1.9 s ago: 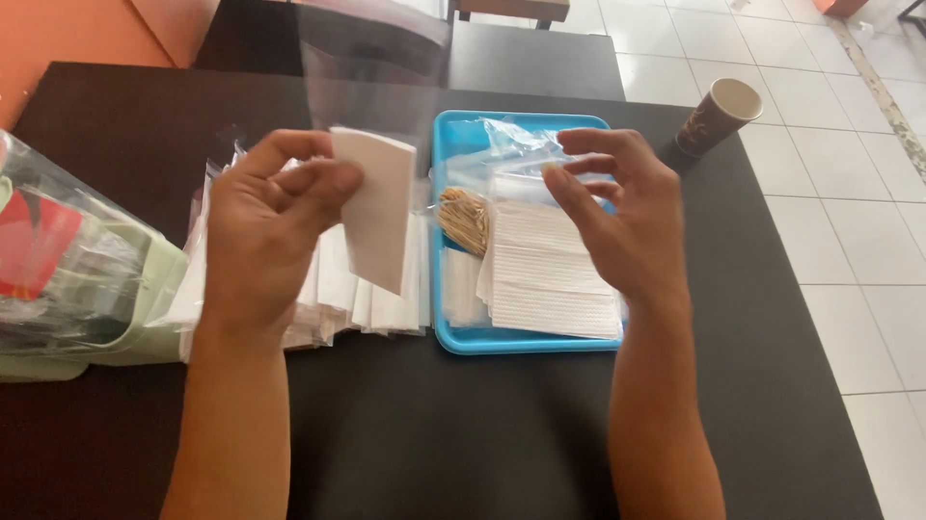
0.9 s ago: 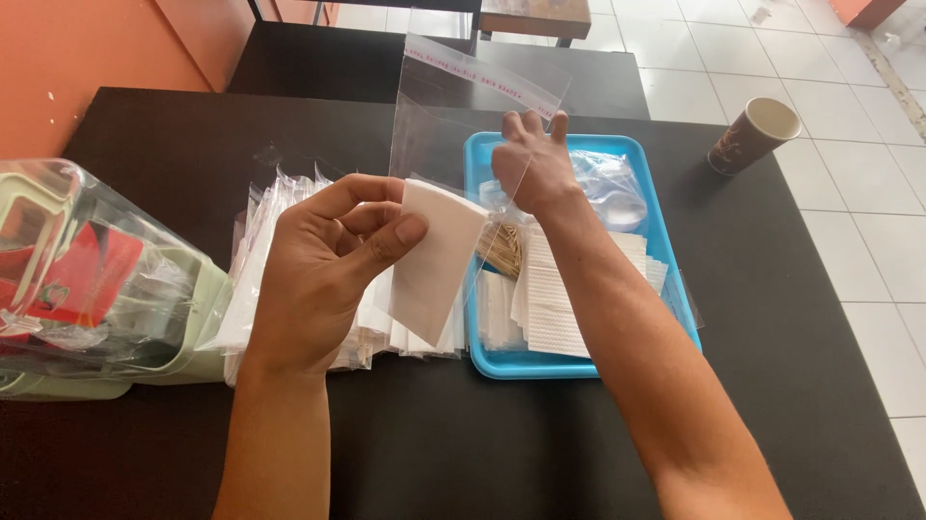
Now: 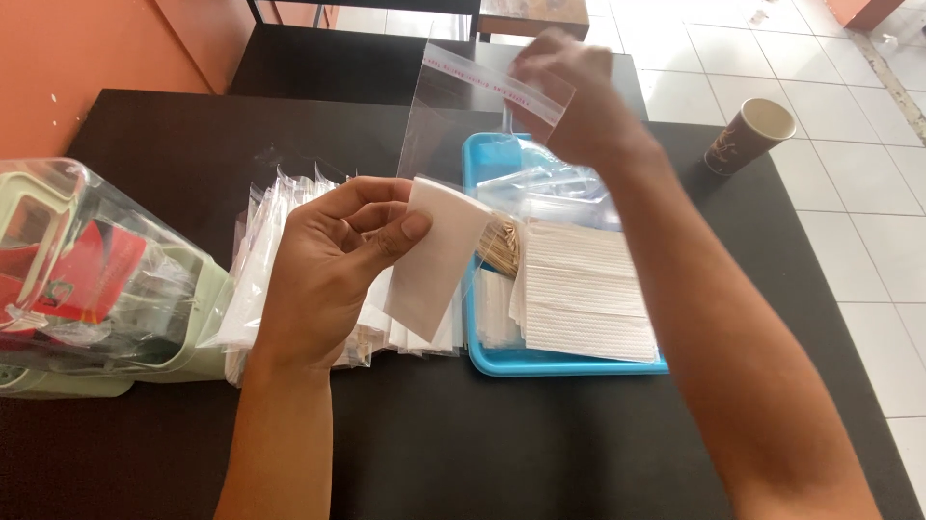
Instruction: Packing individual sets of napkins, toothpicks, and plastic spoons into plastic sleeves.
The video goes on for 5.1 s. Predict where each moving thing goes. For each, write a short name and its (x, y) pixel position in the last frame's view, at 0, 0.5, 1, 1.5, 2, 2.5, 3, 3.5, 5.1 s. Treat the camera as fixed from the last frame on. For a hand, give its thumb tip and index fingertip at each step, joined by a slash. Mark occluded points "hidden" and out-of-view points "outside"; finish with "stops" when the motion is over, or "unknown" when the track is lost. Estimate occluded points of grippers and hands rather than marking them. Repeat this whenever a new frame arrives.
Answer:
clear plastic sleeve with folded napkin: (451, 208) (484, 223) (499, 240) (523, 274) (541, 283) (552, 288) (549, 270) (535, 249) (394, 246)
clear plastic spoon: (509, 108) (722, 143) (822, 198) (728, 223) (638, 250) (569, 254) (559, 245) hidden hidden
left hand: (425, 219)/(421, 201) (458, 231)/(457, 217) (479, 240)/(480, 216) (503, 276)/(510, 248) (523, 291)/(528, 250) (542, 288)/(547, 259) (535, 271)/(535, 248) (519, 255)/(503, 240) (577, 328)/(563, 294)
right hand: (508, 103)/(503, 85) (799, 127)/(794, 141) outside (831, 207)/(838, 201) (693, 240)/(706, 200) (611, 221)/(666, 178) (645, 252)/(582, 220) (597, 248)/(735, 92) (527, 254)/(457, 216)

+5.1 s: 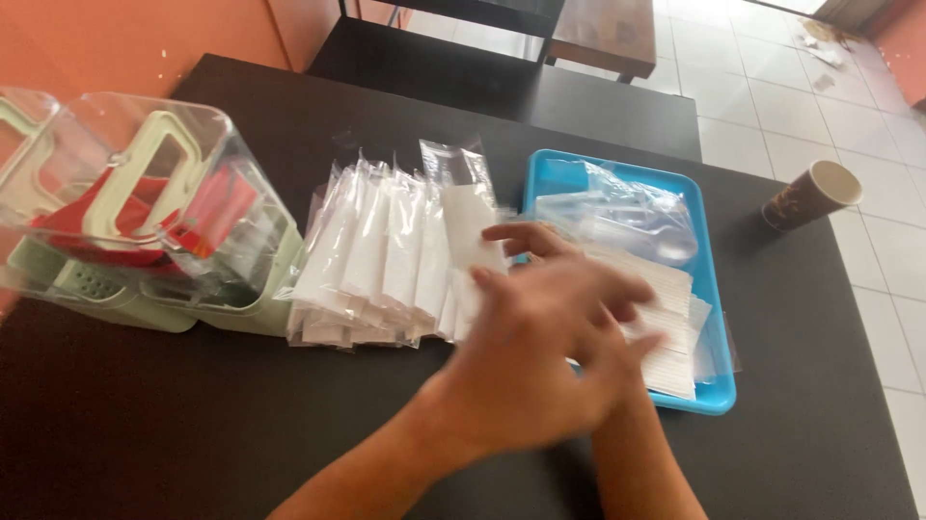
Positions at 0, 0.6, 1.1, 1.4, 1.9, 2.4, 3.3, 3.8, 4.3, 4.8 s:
clear plastic sleeve with folded napkin: (467, 231) (413, 217) (430, 242) (426, 252) (435, 251) hidden hidden hidden hidden (507, 213)
white paper napkin: (654, 306) (654, 306) (654, 306) (654, 306) (654, 306) (654, 306) (630, 297) (632, 299) (639, 293) (691, 276)
left hand: (653, 331)/(643, 298) (680, 445)/(673, 396) (674, 433)/(657, 386) (676, 430)/(660, 383) (674, 428)/(658, 377) (499, 227)/(501, 238) (539, 222)/(535, 234) (535, 221)/(530, 232) (544, 229)/(540, 238) (583, 260)/(579, 253)
right hand: (597, 258)/(529, 213) (429, 247)/(441, 219) (424, 288)/(440, 255) (407, 297)/(427, 264) (417, 291)/(438, 257) (570, 246)/(578, 223) (635, 283)/(643, 259) (649, 264)/(657, 263) (666, 256)/(673, 253) (719, 248)/(726, 235)

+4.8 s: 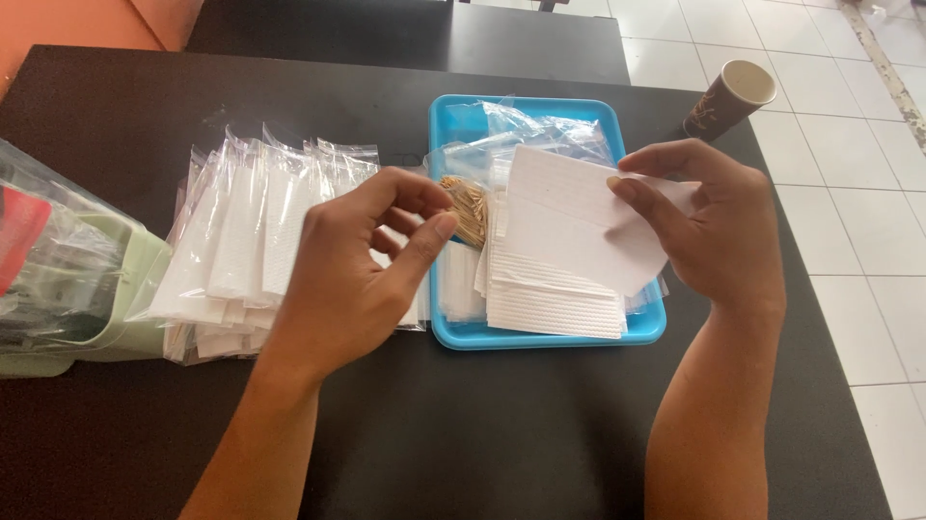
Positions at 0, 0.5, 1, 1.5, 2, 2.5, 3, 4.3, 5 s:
white paper napkin: (590, 217) (591, 247) hidden (479, 222) (477, 214) (490, 274) (518, 244) (511, 252) (559, 253)
left hand: (454, 221)/(452, 213) (528, 259)/(473, 155) (441, 195)/(432, 162) (449, 200)/(442, 164) (452, 205)/(442, 195) (457, 208)/(438, 190) (500, 252)/(491, 201) (481, 234)/(468, 205) (460, 219)/(452, 207)
right hand: (619, 181)/(627, 165) (619, 191)/(627, 173) (592, 208)/(622, 111) (573, 221)/(576, 169) (569, 220)/(572, 194) (579, 195)/(581, 184) (594, 174)/(605, 129) (550, 232)/(550, 209) (585, 228)/(594, 211)

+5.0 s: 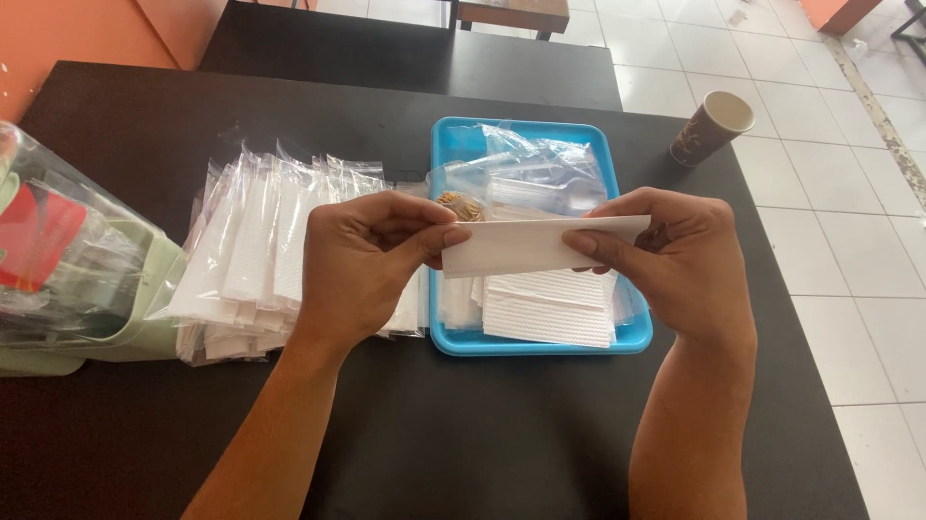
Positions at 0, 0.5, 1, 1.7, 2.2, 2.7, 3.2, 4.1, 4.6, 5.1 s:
white paper napkin: (543, 246) (619, 159) (610, 165) (612, 167) (611, 169) (616, 171) (586, 206) (546, 159) (528, 248) (517, 273)
clear plastic sleeve: hidden hidden hidden (463, 296) (463, 294) (466, 280) (432, 197) (425, 202) (486, 284) (483, 297)
left hand: (462, 230)/(455, 219) (487, 292)/(437, 279) (487, 282)/(450, 255) (469, 280)/(447, 243) (468, 280)/(447, 259) (469, 251)/(447, 271) (387, 175)/(402, 172) (377, 197)/(376, 213) (501, 248)/(482, 219) (507, 260)/(491, 261)
right hand: (574, 240)/(582, 225) (652, 169)/(667, 162) (640, 175)/(656, 169) (643, 175)/(656, 168) (642, 177)/(655, 173) (640, 177)/(706, 117) (623, 203)/(604, 197) (611, 158)/(576, 164) (558, 229)/(551, 228) (529, 257)/(522, 253)

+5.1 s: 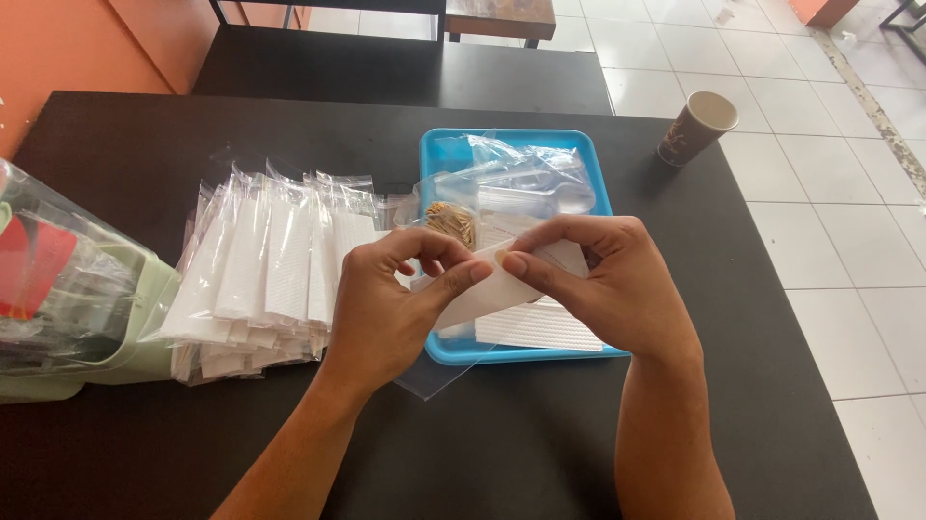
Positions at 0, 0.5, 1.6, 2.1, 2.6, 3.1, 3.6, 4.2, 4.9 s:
white paper napkin: (499, 280) (503, 275) (498, 235) (517, 254) (602, 205) (619, 238) (613, 260) (562, 254) (522, 272)
clear plastic sleeve: (466, 306) (474, 295) (469, 242) (481, 263) (466, 265) (472, 293) (467, 338) (478, 316) (497, 297)
left hand: (488, 268)/(474, 269) (492, 268)/(481, 265) (505, 277)/(484, 251) (478, 253)/(464, 252) (464, 246)/(458, 238) (483, 274)/(482, 255) (493, 315)/(495, 284) (496, 288)/(492, 270) (500, 276)/(492, 270)
right hand: (509, 264)/(503, 261) (508, 263)/(508, 257) (505, 232)/(503, 226) (516, 261)/(507, 251) (592, 219)/(612, 198) (626, 255)/(644, 208) (618, 283)/(620, 233) (572, 272)/(621, 153) (558, 237)/(576, 215)

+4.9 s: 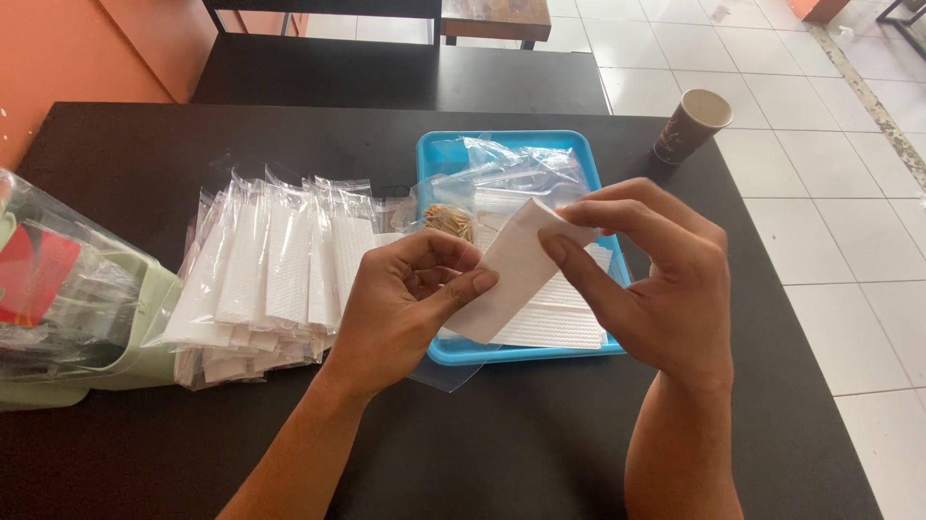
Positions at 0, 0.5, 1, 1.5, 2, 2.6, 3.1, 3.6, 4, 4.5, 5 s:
white paper napkin: (514, 272) (498, 284) (471, 305) (461, 315) (454, 312) (355, 278) (368, 284) (368, 288) (369, 286) (384, 290) (426, 304)
clear plastic sleeve: (489, 296) (490, 297) (481, 290) (477, 291) (476, 280) (377, 231) (393, 239) (395, 242) (395, 240) (411, 250) (453, 274)
wooden toothpick: hidden hidden hidden hidden hidden hidden hidden hidden (442, 195) (613, 137) (536, 216)
left hand: (493, 276)/(485, 270) (491, 276)/(483, 265) (484, 268)/(480, 252) (489, 270)/(486, 262) (486, 282)/(470, 248) (375, 230)/(368, 203) (385, 235)/(380, 218) (388, 240)/(384, 219) (389, 240)/(384, 219) (406, 248)/(404, 222) (447, 274)/(456, 253)
right hand: (547, 236)/(565, 214) (539, 246)/(549, 225) (506, 304)/(508, 258) (487, 322)/(476, 286) (498, 279)/(493, 273) (480, 152)/(485, 145) (420, 215)/(434, 209) (422, 215)/(426, 205) (444, 173)/(447, 175) (660, 118)/(646, 119) (583, 195)/(583, 191)

